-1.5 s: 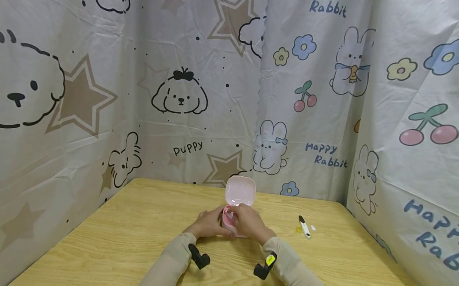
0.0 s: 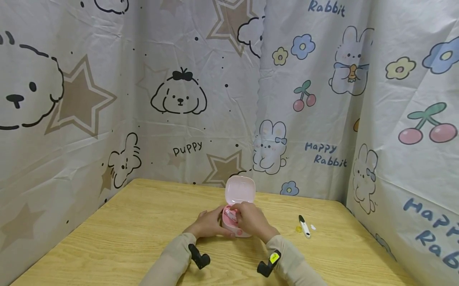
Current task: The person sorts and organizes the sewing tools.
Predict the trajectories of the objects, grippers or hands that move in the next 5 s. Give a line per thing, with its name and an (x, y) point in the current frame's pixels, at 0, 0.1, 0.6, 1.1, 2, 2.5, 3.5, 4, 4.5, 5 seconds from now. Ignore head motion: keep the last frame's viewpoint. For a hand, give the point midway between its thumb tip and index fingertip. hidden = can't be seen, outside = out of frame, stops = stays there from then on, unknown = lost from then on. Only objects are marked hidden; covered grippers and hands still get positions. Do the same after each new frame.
right hand: (234, 211) (234, 211) (236, 211) (241, 208) (261, 207) (275, 210) (292, 220) stops

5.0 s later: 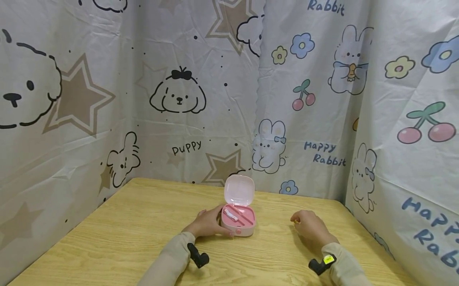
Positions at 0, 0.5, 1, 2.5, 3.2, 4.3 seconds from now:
small yellow needle threader: (295, 222) (293, 219) (288, 217) (249, 212) (239, 218) (238, 219)
right hand: (291, 221) (288, 217) (282, 215) (244, 212) (235, 218) (233, 220)

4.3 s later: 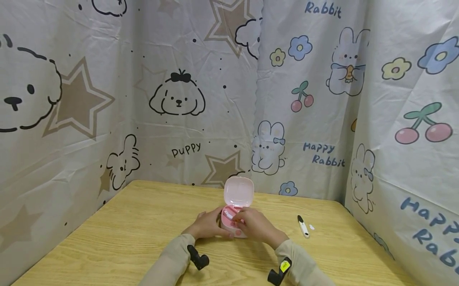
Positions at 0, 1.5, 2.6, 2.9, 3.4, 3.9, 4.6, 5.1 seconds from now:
right hand: (233, 221) (234, 222) (239, 218) (248, 210) (272, 198) (289, 201) (298, 216) (298, 219)

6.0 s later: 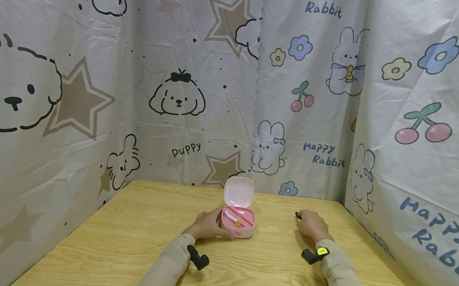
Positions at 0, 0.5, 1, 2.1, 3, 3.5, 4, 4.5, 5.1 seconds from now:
white thread snips with black tip: (300, 218) (295, 213) (286, 207) (267, 204) (249, 207) (242, 210) (238, 212) stops
right hand: (296, 216) (291, 211) (281, 204) (263, 202) (247, 207) (239, 209) (235, 211) stops

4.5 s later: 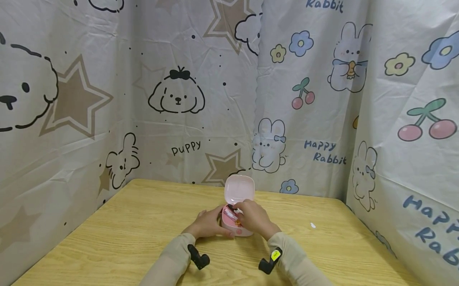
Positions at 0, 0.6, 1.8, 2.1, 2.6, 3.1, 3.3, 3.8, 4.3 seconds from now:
right hand: (235, 211) (234, 212) (235, 212) (235, 209) (242, 203) (248, 201) (252, 200) (267, 196) (284, 193)

